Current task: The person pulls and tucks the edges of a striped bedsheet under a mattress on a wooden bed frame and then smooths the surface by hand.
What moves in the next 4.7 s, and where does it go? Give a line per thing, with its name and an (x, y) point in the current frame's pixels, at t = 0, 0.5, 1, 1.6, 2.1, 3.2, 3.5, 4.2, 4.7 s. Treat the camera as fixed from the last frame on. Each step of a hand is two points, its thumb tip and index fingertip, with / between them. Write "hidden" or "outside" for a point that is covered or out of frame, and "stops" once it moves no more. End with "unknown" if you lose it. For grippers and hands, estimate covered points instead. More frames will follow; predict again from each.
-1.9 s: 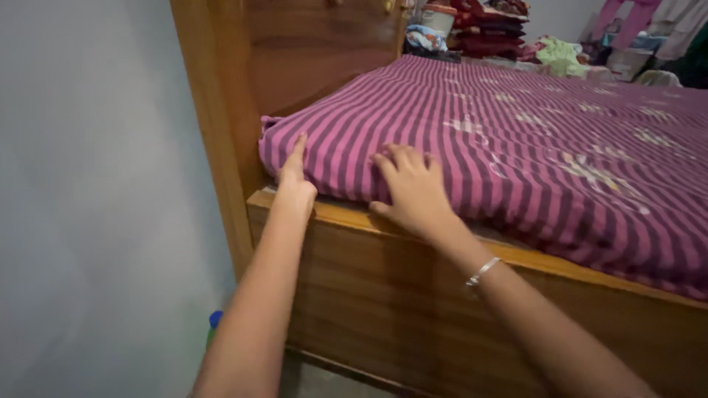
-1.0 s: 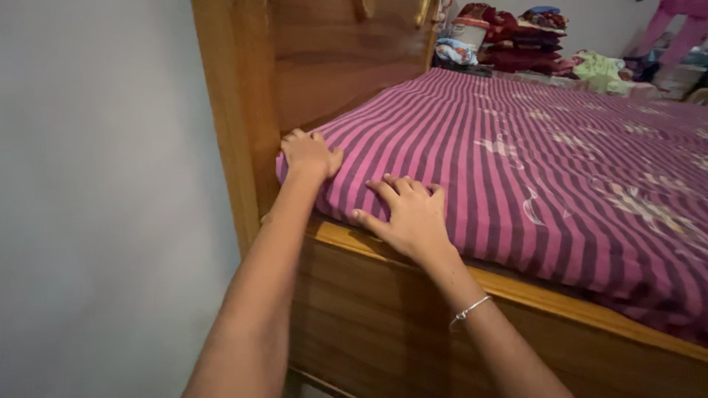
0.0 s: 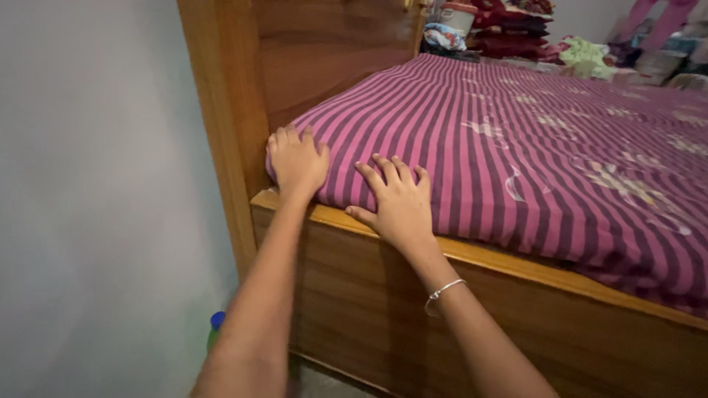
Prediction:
pink striped bedsheet: (503, 153) (531, 164) (636, 184) (698, 197) outside (666, 175) (657, 185) (674, 171) (676, 178)
left hand: (321, 143)/(305, 128) (325, 160)/(315, 143) (538, 249)/(522, 195) (616, 264)/(632, 209) (608, 215)/(640, 194) (578, 217)/(613, 193) (630, 278)/(610, 226) (533, 198)/(520, 172) (576, 193)/(552, 182)
right hand: (348, 211)/(362, 162) (397, 223)/(401, 178) (619, 284)/(634, 232) outside outside (685, 245)/(688, 205) outside (567, 219)/(569, 191) (580, 220)/(582, 196)

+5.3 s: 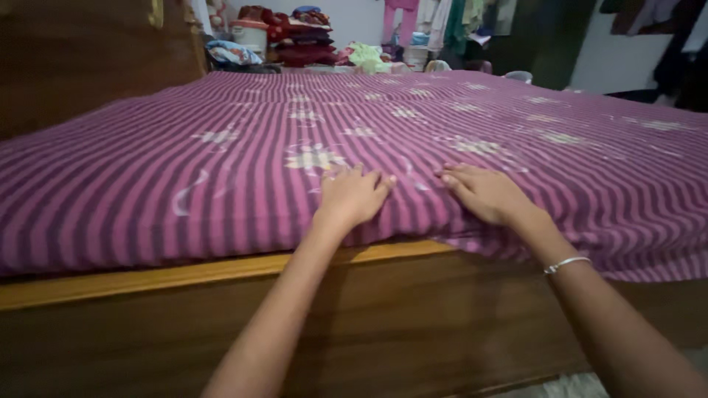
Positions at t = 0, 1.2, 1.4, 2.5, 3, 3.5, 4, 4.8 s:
pink striped bedsheet: (382, 149) (454, 148) (426, 158) (401, 156) (422, 151) (419, 143) (412, 140) (424, 149)
left hand: (392, 181)/(377, 175) (451, 245)/(449, 212) (442, 239)/(439, 227) (338, 201)/(327, 211) (354, 195)/(351, 199) (368, 190)/(376, 178) (362, 216)/(362, 218) (376, 216)/(325, 195)
right hand: (445, 180)/(441, 169) (463, 220)/(472, 190) (476, 254)/(472, 224) (458, 187)/(437, 209) (500, 178)/(445, 187) (521, 169)/(462, 173) (548, 173)/(490, 165) (508, 193)/(490, 194)

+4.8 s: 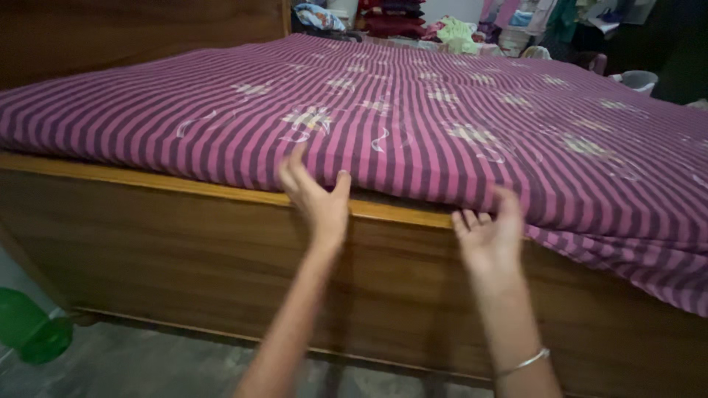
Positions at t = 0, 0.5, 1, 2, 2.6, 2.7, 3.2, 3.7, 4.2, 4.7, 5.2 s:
pink striped bedsheet: (409, 124) (389, 119) (375, 114) (320, 120) (314, 114) (319, 113) (378, 122) (427, 125) (441, 120) (410, 116) (488, 128)
left hand: (343, 174)/(300, 145) (276, 170)/(299, 135) (299, 194)/(275, 148) (179, 135)/(175, 121) (137, 148)/(130, 130) (141, 148)/(126, 132) (300, 157)/(289, 138) (354, 161)/(356, 146) (346, 162)/(342, 148) (343, 167)/(339, 149) (368, 196)/(354, 164)
right hand: (496, 189)/(493, 190) (326, 191)/(312, 145) (312, 209)/(320, 156) (190, 142)/(207, 118) (183, 152)/(197, 128) (190, 158)/(202, 132) (303, 166)/(313, 145) (401, 159)/(405, 142) (400, 160)/(404, 139) (405, 163)/(417, 145) (511, 212)/(538, 169)

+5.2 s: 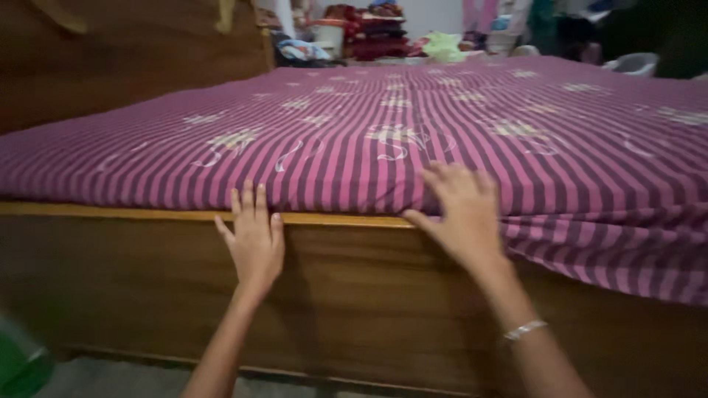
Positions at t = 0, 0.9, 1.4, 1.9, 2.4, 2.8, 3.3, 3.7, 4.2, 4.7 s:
pink striped bedsheet: (376, 135) (451, 146) (431, 139) (431, 147) (424, 145) (417, 141) (424, 143) (410, 141) (415, 133) (423, 139)
left hand: (277, 215)/(260, 184) (384, 212)/(374, 204) (516, 264)/(505, 221) (489, 249)/(490, 243) (403, 194)/(404, 187) (391, 203)/(394, 211) (397, 191)/(411, 191) (376, 203)/(385, 208) (359, 205)/(385, 174) (425, 244)/(411, 195)
right hand: (406, 214)/(426, 169) (445, 255)/(448, 232) (514, 231)/(517, 222) (498, 235)/(503, 204) (531, 205)/(516, 219) (577, 195)/(524, 199) (613, 234)/(532, 196) (604, 173)/(519, 151) (596, 189)/(516, 162) (488, 243)/(518, 222)

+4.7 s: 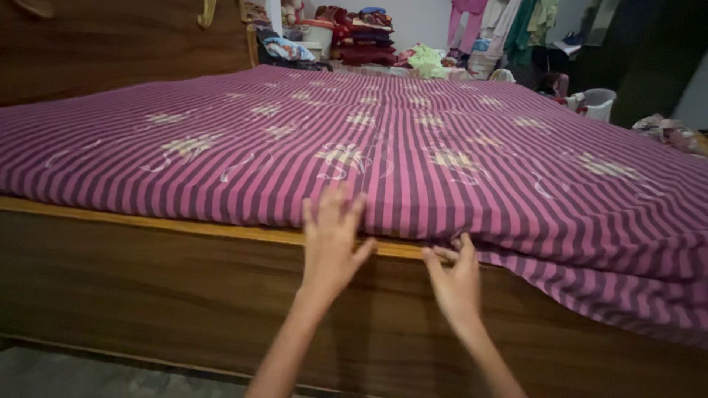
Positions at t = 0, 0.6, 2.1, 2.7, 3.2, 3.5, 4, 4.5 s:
pink striped bedsheet: (376, 146) (357, 151) (454, 161) (469, 165) (414, 157) (392, 154) (466, 161) (559, 190)
left hand: (372, 244)/(359, 197) (411, 233)/(427, 197) (500, 219)/(529, 188) (486, 225)/(507, 202) (500, 239)/(529, 202) (496, 248)/(516, 206) (579, 256)/(583, 216) (584, 262)/(579, 228)
right hand: (430, 247)/(463, 230) (454, 249)/(478, 269) (519, 247)/(521, 231) (560, 260)/(569, 205) (573, 257)/(572, 204) (601, 285)/(596, 213) (620, 271)/(634, 222) (701, 268)/outside

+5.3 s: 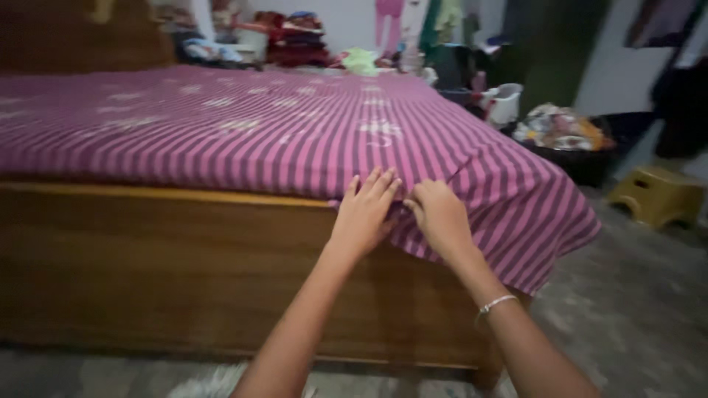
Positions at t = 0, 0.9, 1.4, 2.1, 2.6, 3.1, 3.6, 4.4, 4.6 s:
pink striped bedsheet: (299, 133) (279, 130) (319, 140) (333, 146) (316, 137) (333, 140) (319, 146) (303, 139) (295, 139)
left hand: (397, 219)/(398, 178) (405, 225)/(389, 177) (434, 238)/(431, 191) (456, 243)/(459, 240) (483, 254)/(488, 219) (421, 230)/(424, 208) (417, 206)/(409, 201) (303, 174)/(318, 192) (319, 173)/(314, 190)
right hand: (405, 203)/(413, 200) (459, 216)/(466, 210) (519, 202)/(540, 204) (549, 199)/(566, 195) (553, 187)/(556, 193) (467, 231)/(469, 213) (441, 234)/(438, 218) (424, 196)/(437, 187) (404, 197)/(409, 182)

